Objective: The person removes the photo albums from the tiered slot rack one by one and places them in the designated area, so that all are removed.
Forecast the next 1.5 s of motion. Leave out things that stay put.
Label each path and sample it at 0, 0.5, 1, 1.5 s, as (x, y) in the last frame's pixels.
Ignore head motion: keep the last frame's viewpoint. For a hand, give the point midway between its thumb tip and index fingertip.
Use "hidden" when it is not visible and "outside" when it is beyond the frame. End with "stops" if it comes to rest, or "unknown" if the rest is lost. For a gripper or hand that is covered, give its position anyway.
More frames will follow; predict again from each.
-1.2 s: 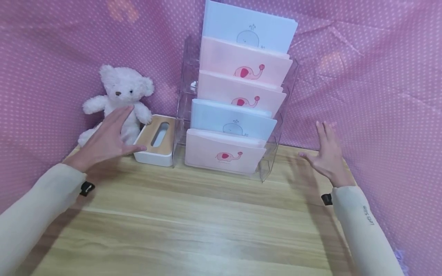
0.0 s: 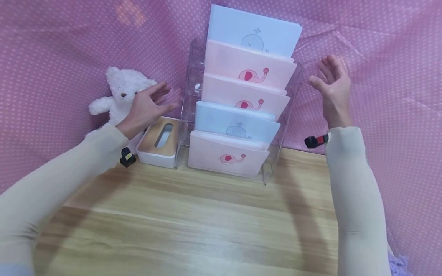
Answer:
left hand: (169, 94) (178, 94) (183, 97) (182, 100)
right hand: (315, 66) (300, 41) (290, 31) (280, 30)

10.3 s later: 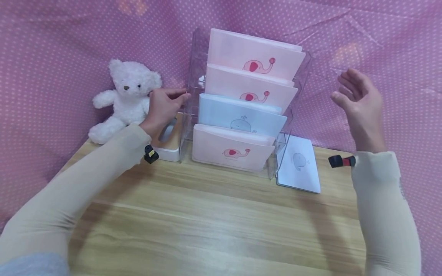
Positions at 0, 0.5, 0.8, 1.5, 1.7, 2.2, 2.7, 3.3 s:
right hand: (335, 84) (324, 61) (312, 54) (291, 43) (286, 44) (275, 51) (272, 53) (272, 54)

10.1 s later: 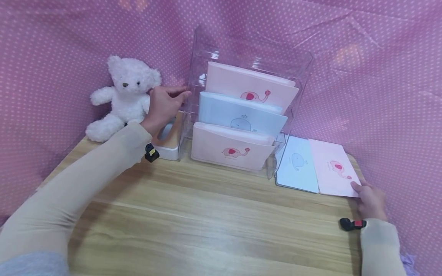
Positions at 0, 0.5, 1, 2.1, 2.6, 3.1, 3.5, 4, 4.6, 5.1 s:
right hand: (350, 180) (351, 181) (351, 178) (354, 120) (338, 102) (317, 88) (301, 81) (287, 80) (276, 80) (267, 85)

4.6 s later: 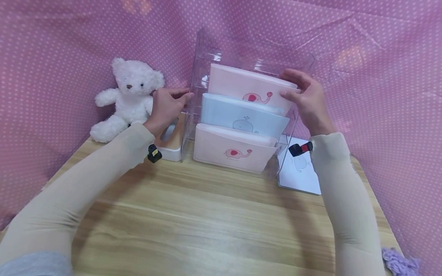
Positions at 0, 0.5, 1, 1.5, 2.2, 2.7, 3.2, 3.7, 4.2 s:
pink elephant photo album: (253, 90) (251, 89) (252, 89) (257, 86) (282, 62) (275, 77) (268, 99) (250, 129) (230, 157)
right hand: (278, 81) (269, 86) (270, 85) (280, 75) (316, 53) (312, 70) (303, 93) (282, 118) (258, 141)

